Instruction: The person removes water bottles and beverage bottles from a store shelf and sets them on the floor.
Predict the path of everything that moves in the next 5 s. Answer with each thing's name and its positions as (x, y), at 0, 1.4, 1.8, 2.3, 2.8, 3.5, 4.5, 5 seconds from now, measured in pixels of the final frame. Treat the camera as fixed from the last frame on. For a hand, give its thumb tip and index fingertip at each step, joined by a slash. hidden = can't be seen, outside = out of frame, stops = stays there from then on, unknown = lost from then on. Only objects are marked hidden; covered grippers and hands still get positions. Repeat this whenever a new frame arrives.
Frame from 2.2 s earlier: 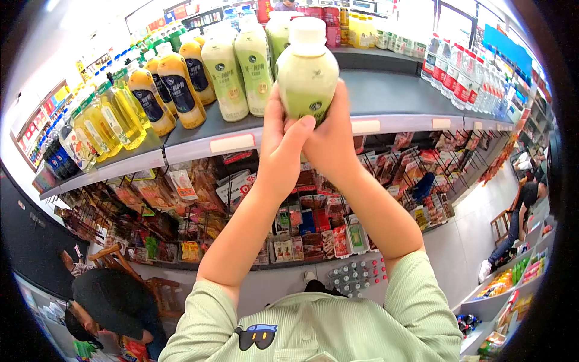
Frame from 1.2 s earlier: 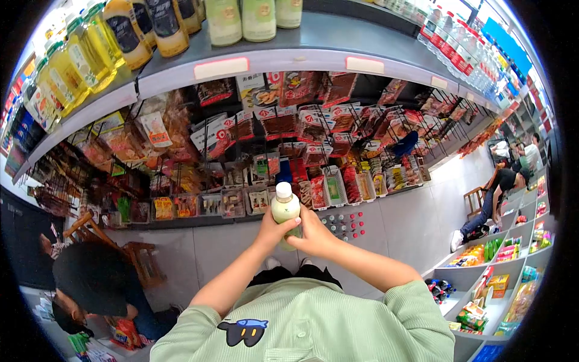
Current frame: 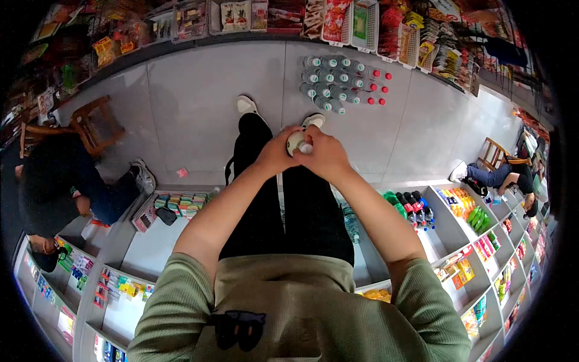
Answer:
pale green drink bottle with white cap: (298, 145) (293, 64) (292, 61) (295, 57) stops
left hand: (302, 152)/(297, 122) (302, 78)/(294, 62) (294, 77)/(290, 60) (292, 96)/(289, 88) (262, 117)/(260, 112) (223, 72)/(231, 57) unknown
right hand: (296, 148)/(309, 136) (291, 61)/(300, 57) (290, 58)/(298, 54) (298, 80)/(305, 78) (334, 111)/(339, 102) (346, 71)/(359, 45) unknown

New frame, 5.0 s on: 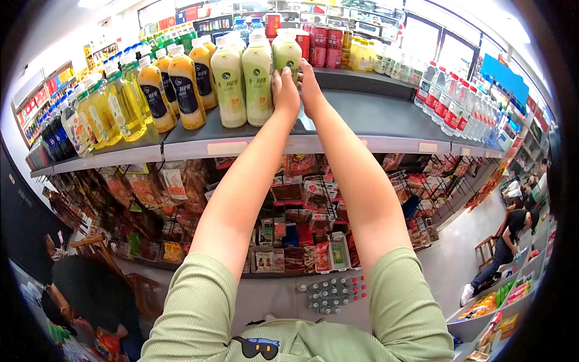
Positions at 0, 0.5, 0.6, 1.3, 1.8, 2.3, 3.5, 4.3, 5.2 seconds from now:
pale green drink bottle with white cap: (287, 62) (292, 62) (295, 62) (360, 87) (364, 225) (328, 283) (304, 302) (302, 294) (305, 293)
left hand: (283, 67)/(283, 67) (288, 69)/(288, 68) (292, 69)/(287, 68) (358, 125)/(341, 92) (358, 269)/(342, 228) (322, 289)/(318, 279) (301, 300)/(301, 301) (301, 293)/(300, 294) (297, 297)/(299, 299)
right hand: (300, 61)/(294, 60) (301, 63)/(290, 62) (301, 63)/(293, 63) (360, 106)/(363, 93) (360, 255)/(363, 215) (339, 288)/(334, 275) (306, 297)/(306, 298) (304, 293)/(302, 294) (305, 295)/(308, 296)

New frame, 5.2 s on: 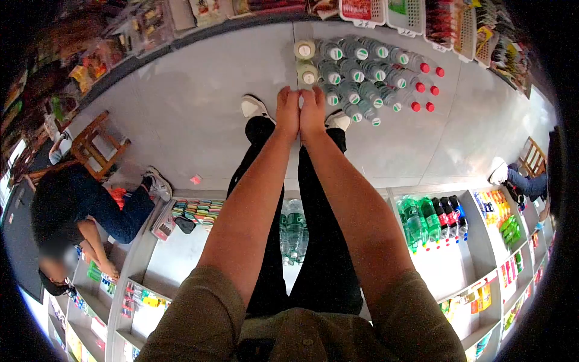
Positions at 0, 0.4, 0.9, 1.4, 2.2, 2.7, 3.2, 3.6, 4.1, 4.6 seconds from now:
left hand: (288, 89)/(293, 89) (294, 147)/(310, 141) outside/(342, 332) unknown
right hand: (305, 90)/(315, 85) (312, 153)/(300, 141) (335, 353)/(327, 304) unknown

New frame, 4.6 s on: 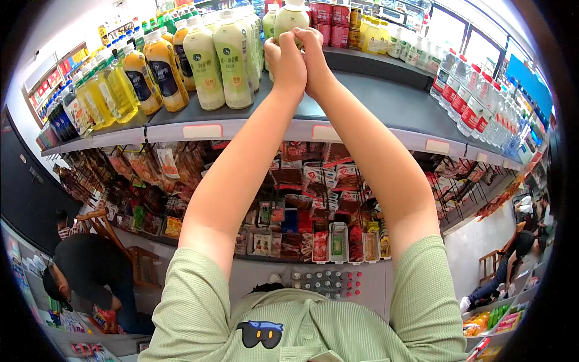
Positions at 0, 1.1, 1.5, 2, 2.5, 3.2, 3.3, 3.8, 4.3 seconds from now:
pale green drink bottle with white cap: (292, 27) (345, 254) (317, 290) (295, 308) (288, 304) (292, 296) stops
left hand: (289, 29)/(296, 33) (329, 260)/(331, 243) (310, 288)/(306, 281) (289, 303)/(290, 304) (285, 297)/(290, 300) (287, 288)/(291, 291) stops
right hand: (299, 29)/(286, 32) (374, 267)/(356, 247) (329, 289)/(323, 283) (300, 304)/(302, 302) (292, 301)/(294, 302) (297, 291)/(297, 291) (297, 290)/(297, 290) (297, 291)/(297, 292) (297, 292)/(299, 295)

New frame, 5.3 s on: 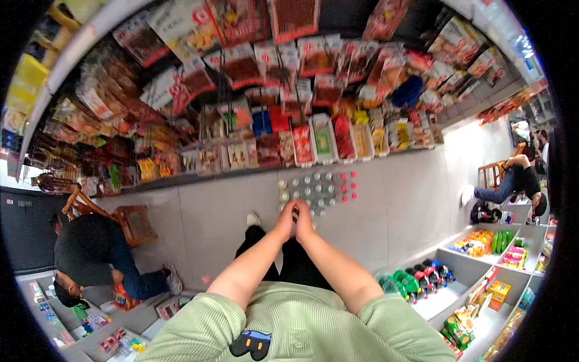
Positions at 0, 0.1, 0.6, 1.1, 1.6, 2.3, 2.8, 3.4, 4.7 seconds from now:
pale green drink bottle with white cap: hidden hidden outside outside outside outside outside hidden (284, 173)
left hand: (293, 202)/(301, 206) (297, 195)/(305, 197) (306, 146)/(310, 123) unknown
right hand: (298, 206)/(294, 203) (304, 198)/(300, 194) (320, 144)/(308, 122) unknown

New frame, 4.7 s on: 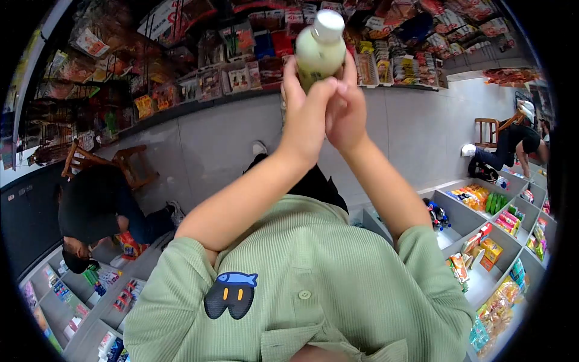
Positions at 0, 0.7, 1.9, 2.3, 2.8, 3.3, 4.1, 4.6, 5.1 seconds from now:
pale green drink bottle with white cap: (320, 52) (295, 151) (291, 138) stops
left hand: (326, 90)/(308, 69) (282, 143)/(291, 147) (282, 128)/(290, 132) (280, 133)/(289, 137) (291, 147)/(297, 152) (302, 127)/(308, 131) (241, 43)/(257, 25) unknown
right hand: (341, 91)/(334, 55) (302, 142)/(302, 143) (296, 131)/(294, 132) (296, 137)/(296, 139) (295, 150)/(290, 152) (309, 128)/(302, 128) (283, 39)/(264, 22) unknown

